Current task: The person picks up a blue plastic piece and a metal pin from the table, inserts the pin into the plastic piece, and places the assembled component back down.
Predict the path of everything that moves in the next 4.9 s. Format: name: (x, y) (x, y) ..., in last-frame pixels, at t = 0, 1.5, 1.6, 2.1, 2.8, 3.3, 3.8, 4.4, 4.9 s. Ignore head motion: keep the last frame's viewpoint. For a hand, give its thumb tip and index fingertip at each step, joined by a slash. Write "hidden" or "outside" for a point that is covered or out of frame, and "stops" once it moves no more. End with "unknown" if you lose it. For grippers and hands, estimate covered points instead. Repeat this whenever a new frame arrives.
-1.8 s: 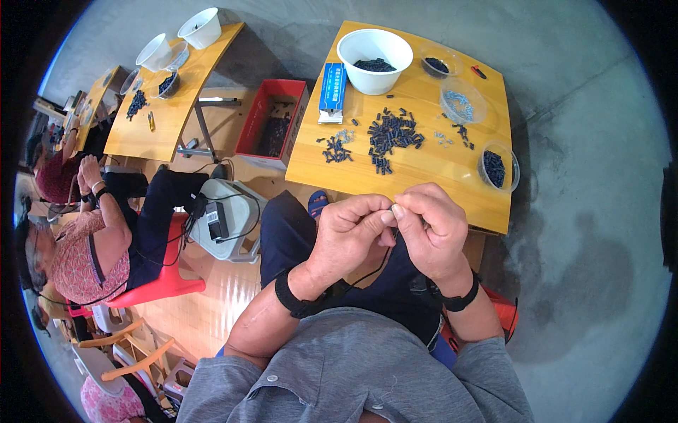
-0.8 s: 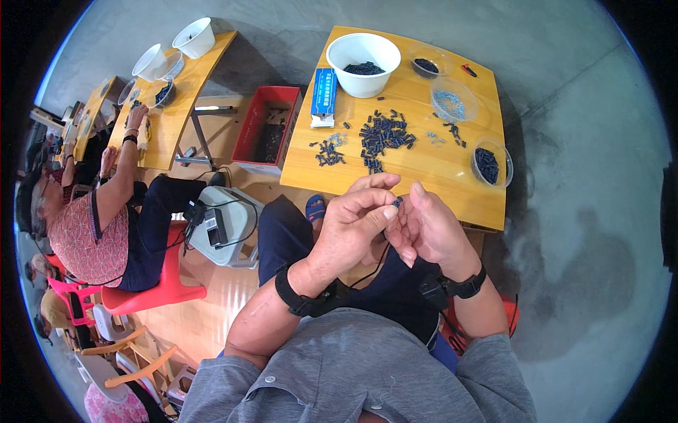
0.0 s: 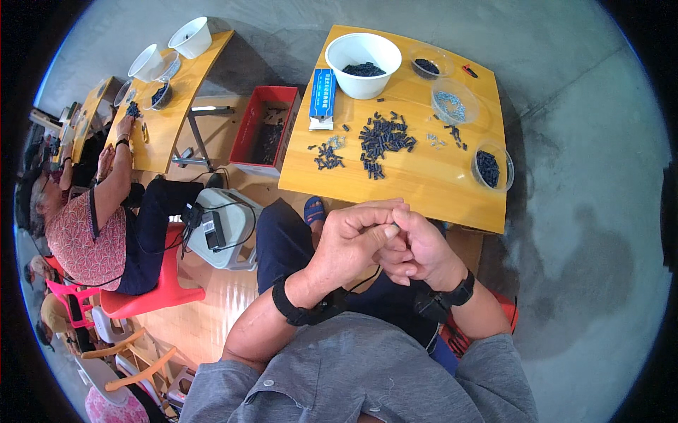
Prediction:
dark blue plastic piece: hidden (381, 178) (381, 178) (389, 177) (379, 191) (371, 198) (379, 193) (378, 201) (381, 217)
small metal pin: hidden hidden hidden hidden hidden hidden (441, 147) (415, 169) (403, 200)
left hand: (392, 230)/(404, 222) (368, 203)/(371, 196) (368, 205)/(370, 198) (371, 196)/(373, 189) (375, 184)/(383, 185) (369, 195)/(374, 201) (375, 197)/(380, 195) (374, 206)/(381, 201) (377, 224)/(384, 218)
right hand: (399, 204)/(392, 246) (388, 183)/(394, 177) (386, 181)/(391, 176) (391, 183)/(392, 183) (389, 190)/(391, 187) (436, 153)/(441, 153) (437, 157)/(434, 156) (423, 173)/(417, 165) (414, 202)/(405, 196)

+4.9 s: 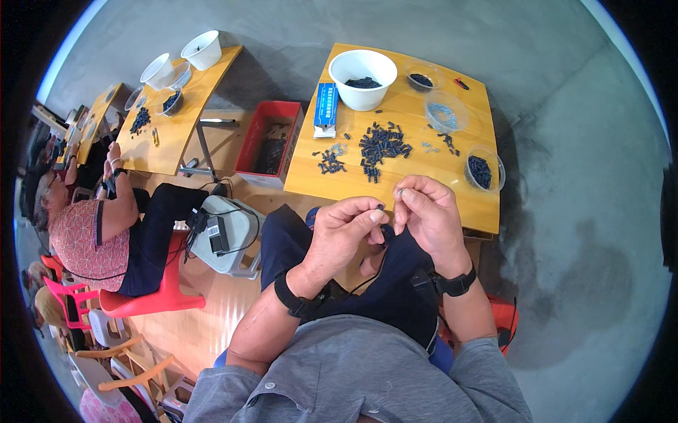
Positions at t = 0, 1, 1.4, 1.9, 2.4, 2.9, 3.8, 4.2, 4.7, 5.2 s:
dark blue plastic piece: (380, 207) (377, 217) (380, 212) (382, 212) (383, 210) (376, 223) (376, 230) (371, 214) (376, 208) (375, 216)
small metal pin: (399, 190) (379, 216) hidden hidden hidden hidden hidden hidden hidden hidden
small dark plastic insert: hidden hidden hidden hidden hidden hidden hidden hidden (405, 171) (384, 205)
left hand: (377, 214)/(383, 209) (377, 222)/(381, 220) (379, 218)/(384, 214) (378, 215)/(385, 217) (380, 218)/(385, 217) (374, 224)/(381, 227) (375, 235)/(377, 237) (368, 221)/(372, 217) (372, 215)/(377, 208) (373, 221)/(379, 217)
right hand: (409, 192)/(401, 186) (389, 215)/(384, 211) (391, 215)/(390, 209) (390, 214)/(391, 211) (390, 214)/(392, 210) (385, 227)/(381, 219) (384, 173)/(382, 166) (397, 172)/(396, 170) (410, 174)/(405, 170) (391, 206)/(385, 201)

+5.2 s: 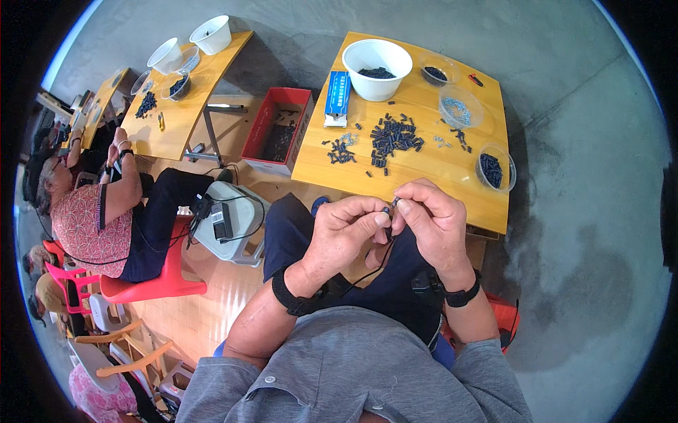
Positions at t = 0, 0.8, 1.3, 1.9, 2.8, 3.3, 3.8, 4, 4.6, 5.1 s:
dark blue plastic piece: (387, 210) (387, 214) (389, 210) (390, 208) (392, 206) (401, 195) (408, 205) (406, 211) (409, 225) hidden
left hand: (384, 216)/(391, 212) (384, 220)/(392, 220) (386, 216)/(392, 214) (389, 212)/(394, 212) (391, 211)/(398, 209) (397, 202)/(405, 201) (403, 213)/(410, 211) (403, 218)/(411, 216) (406, 233)/(420, 228) (396, 225)/(402, 224)
right hand: (404, 202)/(398, 196) (401, 209)/(395, 204) (400, 205)/(396, 200) (403, 202)/(398, 199) (399, 207)/(397, 198) (411, 198)/(406, 190) (425, 176)/(402, 222) (416, 186)/(407, 235) (400, 204)/(405, 244) (387, 206)/(391, 232)

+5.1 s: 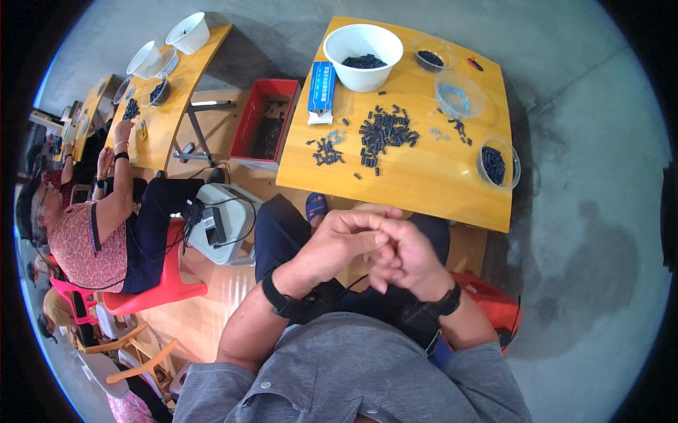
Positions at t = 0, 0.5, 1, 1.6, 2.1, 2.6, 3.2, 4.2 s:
dark blue plastic piece: (377, 171) (377, 171) (377, 171) (390, 168) (398, 171) (380, 181) hidden hidden
left hand: (387, 241)/(394, 240) (355, 193)/(355, 191) (352, 189)/(352, 184) (360, 192)/(359, 182) (369, 193)/(371, 186) (379, 189)/(381, 181) (364, 198)/(369, 198) (358, 205)/(361, 207)
right hand: (378, 217)/(382, 246) (505, 155)/(511, 169) (392, 173)/(401, 172) (391, 173)/(393, 172) (401, 178)/(398, 173) (386, 186)/(382, 185) (439, 151)/(439, 147) (434, 147)/(436, 146)

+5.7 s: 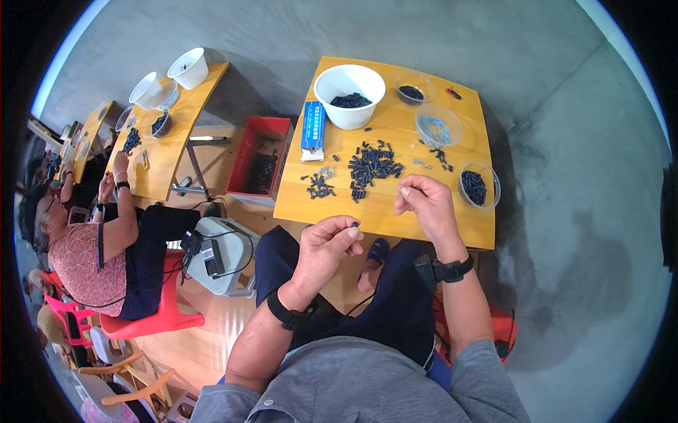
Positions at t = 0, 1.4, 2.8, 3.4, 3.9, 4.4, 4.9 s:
dark blue plastic piece: (355, 224) (360, 279) (363, 263) (355, 267) (342, 258) (344, 246) (358, 237)
small metal pin: (399, 187) (364, 282) hidden hidden hidden hidden hidden
left hand: (353, 231)/(359, 226) (359, 282)/(365, 278) (363, 268)/(370, 267) (353, 272)/(357, 273) (341, 261)/(345, 261) (342, 251)/(347, 248) (355, 244)/(359, 237)
right hand: (404, 189)/(400, 186) (373, 280)/(365, 278) (374, 267)/(371, 263) (382, 213)/(380, 212) (357, 201)/(360, 200) (371, 203)/(371, 202) (376, 217)/(373, 211)

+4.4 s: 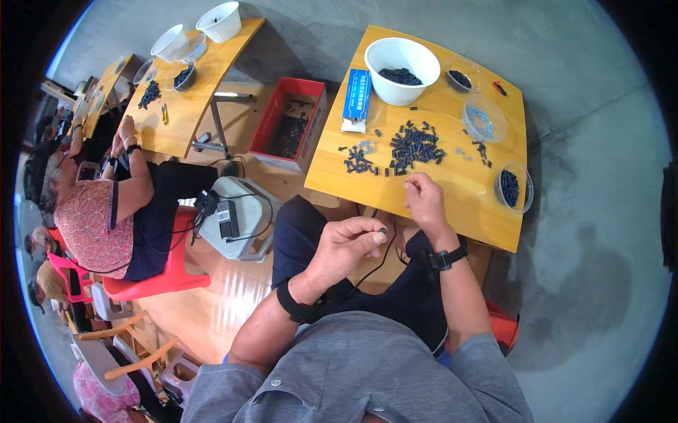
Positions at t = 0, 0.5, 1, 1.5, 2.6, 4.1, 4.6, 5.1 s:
dark blue plastic piece: (382, 231) (403, 225) (408, 232) (408, 229) (419, 226) hidden hidden hidden
small dark plastic insert: hidden (419, 204) (417, 224) hidden hidden hidden hidden hidden
left hand: (380, 235)/(385, 232) (399, 232)/(404, 225) (405, 238)/(411, 233) (405, 236)/(412, 232) (416, 232)/(424, 229) (416, 247)/(428, 237) (383, 225)/(385, 219) (374, 222)/(375, 219)
right hand: (408, 186)/(407, 184) (425, 207)/(422, 200) (424, 228)/(421, 220) unknown

